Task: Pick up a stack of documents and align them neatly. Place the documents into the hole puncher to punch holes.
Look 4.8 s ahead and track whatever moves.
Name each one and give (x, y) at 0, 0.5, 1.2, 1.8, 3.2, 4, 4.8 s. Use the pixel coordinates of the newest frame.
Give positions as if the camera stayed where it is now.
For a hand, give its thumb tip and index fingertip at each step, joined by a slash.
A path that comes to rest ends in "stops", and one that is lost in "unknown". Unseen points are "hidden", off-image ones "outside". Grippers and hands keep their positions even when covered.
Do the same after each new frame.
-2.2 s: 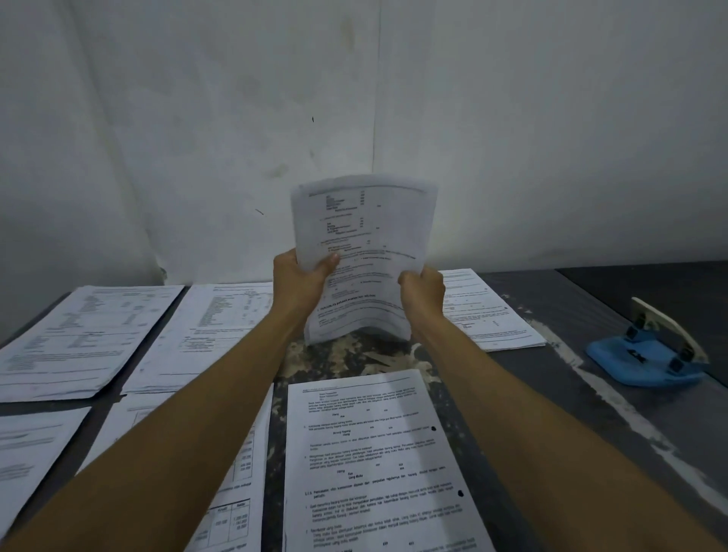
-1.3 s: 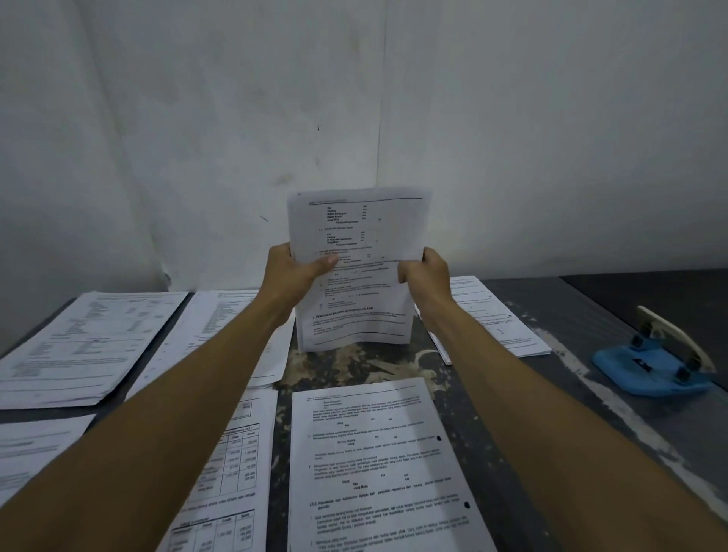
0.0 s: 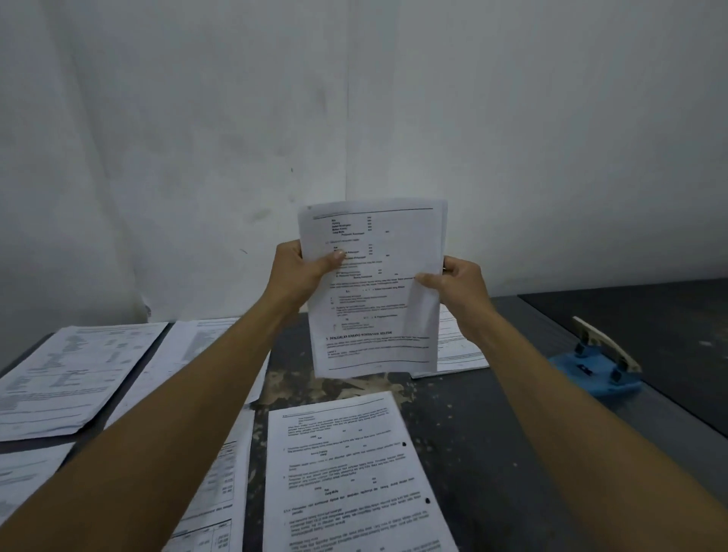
stack of printed text documents: (374, 289) (503, 334) (513, 341) (518, 344) (528, 378) (561, 380) (565, 386)
blue hole puncher: (598, 366) (598, 366) (598, 366) (598, 366) (605, 369) (615, 364) (612, 364)
left hand: (344, 251)/(339, 244) (476, 292)/(472, 288) (500, 289)/(489, 280) (500, 286)/(491, 279) (493, 357)/(490, 345) (522, 359)/(513, 348) (525, 365)/(518, 356)
right hand: (416, 275)/(420, 264) (557, 322)/(556, 317) (568, 311)/(566, 297) (585, 305)/(622, 239) (584, 317)/(583, 327) (579, 317)/(579, 325) (573, 320)/(578, 328)

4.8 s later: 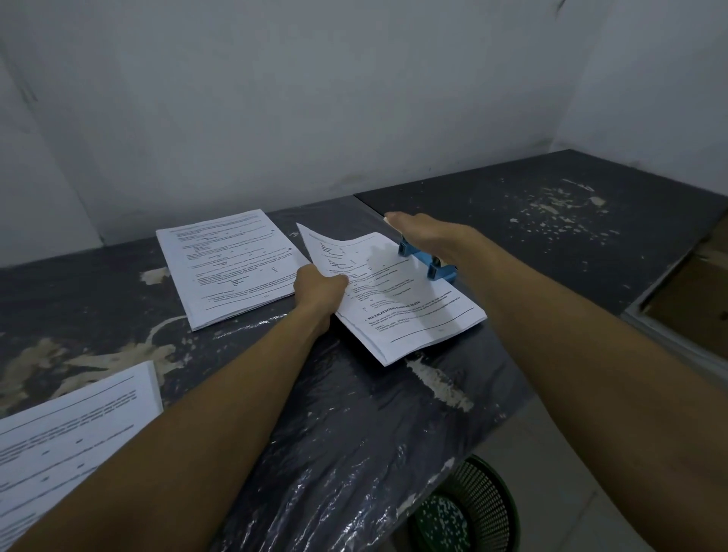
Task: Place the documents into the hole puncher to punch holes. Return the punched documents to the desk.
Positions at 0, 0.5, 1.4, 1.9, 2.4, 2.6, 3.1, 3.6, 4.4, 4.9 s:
stack of printed text documents: (384, 294) (383, 294) (382, 296) (383, 288) (349, 287) (304, 284) (114, 278) outside outside outside
blue hole puncher: (429, 259) hidden hidden (427, 260) (426, 267) (416, 269) (407, 268) stops
left hand: (342, 280)/(337, 270) (342, 278)/(337, 268) (342, 278)/(340, 264) (340, 278)/(337, 261) (312, 266)/(308, 249) (267, 256)/(261, 237) (70, 245)/(62, 231) outside outside outside
right hand: (387, 218)/(399, 226) (384, 235)/(384, 225) (374, 230)/(382, 237) (387, 214)/(392, 225) (384, 214)/(385, 223) (388, 215)/(386, 225) (220, 251)/(223, 251) (106, 276)/(106, 276) (62, 312)/(73, 305) outside

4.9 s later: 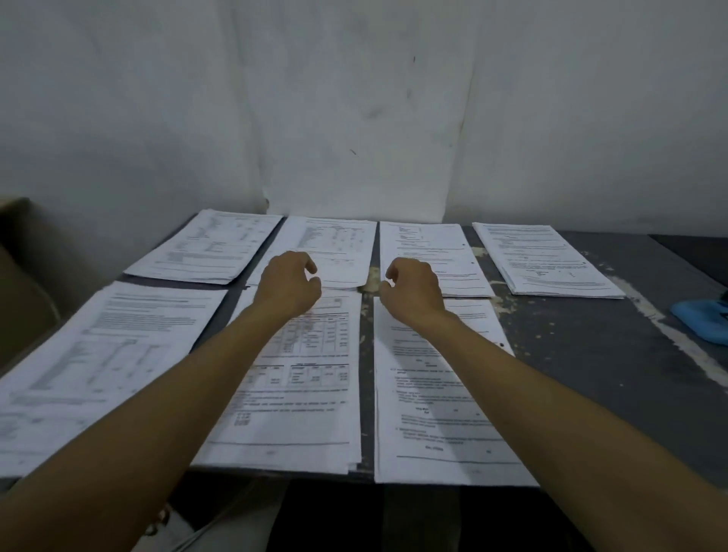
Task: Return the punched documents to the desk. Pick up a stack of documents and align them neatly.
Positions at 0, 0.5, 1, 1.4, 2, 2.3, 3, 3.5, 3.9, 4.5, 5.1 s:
stack of documents with bordered tables: (298, 370) (292, 366) (298, 363) (299, 350) (291, 287) (335, 234) (399, 152) (444, 216) (453, 237) (447, 255) (463, 230)
left hand: (316, 276)/(312, 268) (278, 334)/(247, 313) (277, 339)/(239, 316) (253, 325)/(235, 311) (231, 254)/(214, 240) (272, 207)/(262, 193) (333, 91)/(329, 71) (393, 174)/(386, 161) (414, 179)/(399, 171) (431, 209)/(419, 190) (447, 170)/(436, 155)
right hand: (387, 278)/(391, 283) (333, 327)/(345, 312) (333, 328)/(344, 306) (338, 334)/(336, 300) (333, 270)/(333, 254) (385, 220)/(386, 202) (465, 155)/(465, 132) (515, 196)/(519, 179) (532, 208)/(524, 207) (511, 244)/(528, 221) (538, 210)/(533, 190)

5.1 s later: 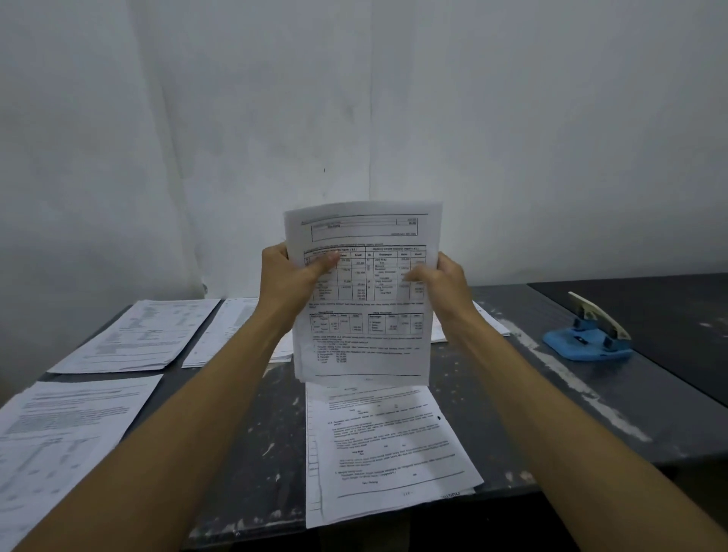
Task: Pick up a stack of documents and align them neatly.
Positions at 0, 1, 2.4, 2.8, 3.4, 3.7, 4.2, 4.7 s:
stack of documents with bordered tables: (364, 294) (510, 311) (518, 312) (520, 312) (517, 312) (514, 312) (516, 309) (510, 315)
left hand: (339, 253)/(330, 243) (486, 284)/(478, 278) (510, 260)/(495, 251) (511, 261)/(497, 252) (505, 287)/(492, 272) (505, 281)/(491, 269) stops
right hand: (409, 274)/(404, 261) (558, 298)/(568, 288) (581, 270)/(593, 259) (582, 281)/(589, 271) (560, 319)/(570, 312) (554, 328)/(561, 326) (581, 251)/(589, 249) (570, 275)/(575, 273)

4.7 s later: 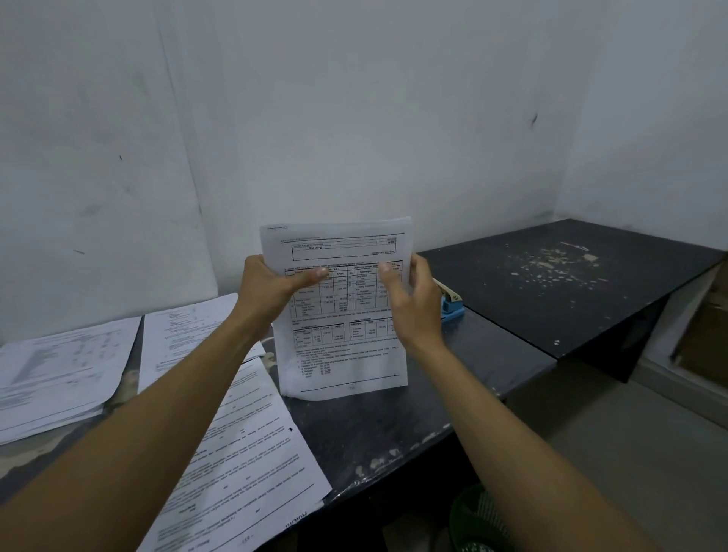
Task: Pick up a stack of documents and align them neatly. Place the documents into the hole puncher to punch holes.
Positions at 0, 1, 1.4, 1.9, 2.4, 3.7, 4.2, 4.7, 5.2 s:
stack of documents with bordered tables: (339, 308) (350, 284) (363, 289) (382, 315) (404, 317) (413, 323) (410, 324) stops
blue hole puncher: (450, 305) (450, 305) (450, 305) (430, 291) (436, 285) (436, 290) (439, 293) stops
left hand: (325, 271)/(315, 256) (325, 249)/(320, 242) (337, 275)/(334, 268) (356, 307)/(353, 300) (377, 310)/(373, 303) (388, 317)/(385, 309) stops
right hand: (385, 259)/(392, 255) (401, 257)/(394, 259) (399, 251)/(399, 261) (413, 263)/(413, 271) (411, 263)/(416, 279) (413, 272)/(411, 283) (413, 276)/(413, 291) (404, 292)/(409, 287) (404, 292)/(407, 286)

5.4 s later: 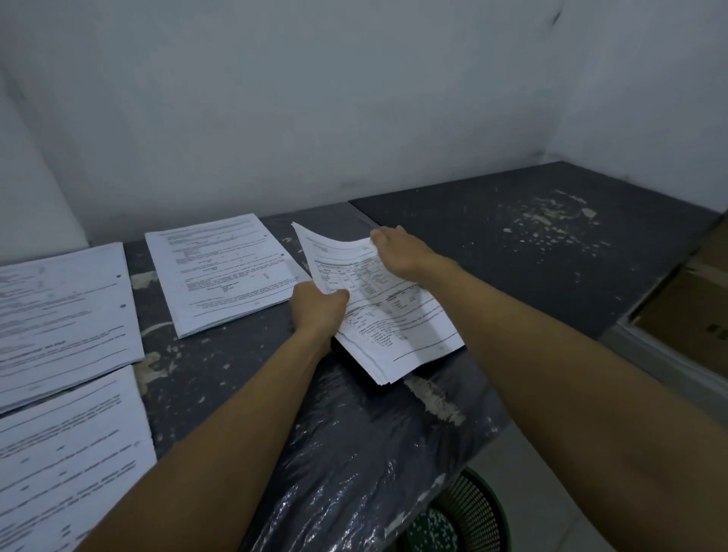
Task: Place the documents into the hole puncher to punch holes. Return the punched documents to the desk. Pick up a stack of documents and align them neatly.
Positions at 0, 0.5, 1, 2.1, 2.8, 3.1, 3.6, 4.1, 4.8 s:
stack of documents with bordered tables: (380, 304) (385, 305) (367, 300) (88, 356) outside outside outside stops
blue hole puncher: (429, 266) (422, 264) (421, 268) (380, 300) hidden hidden hidden hidden hidden
left hand: (345, 293)/(345, 284) (345, 292)/(343, 283) (326, 286)/(323, 277) outside unknown
right hand: (374, 233)/(368, 248) (370, 225)/(375, 227) (369, 222)/(378, 229) (116, 339)/(119, 324) outside outside outside outside outside

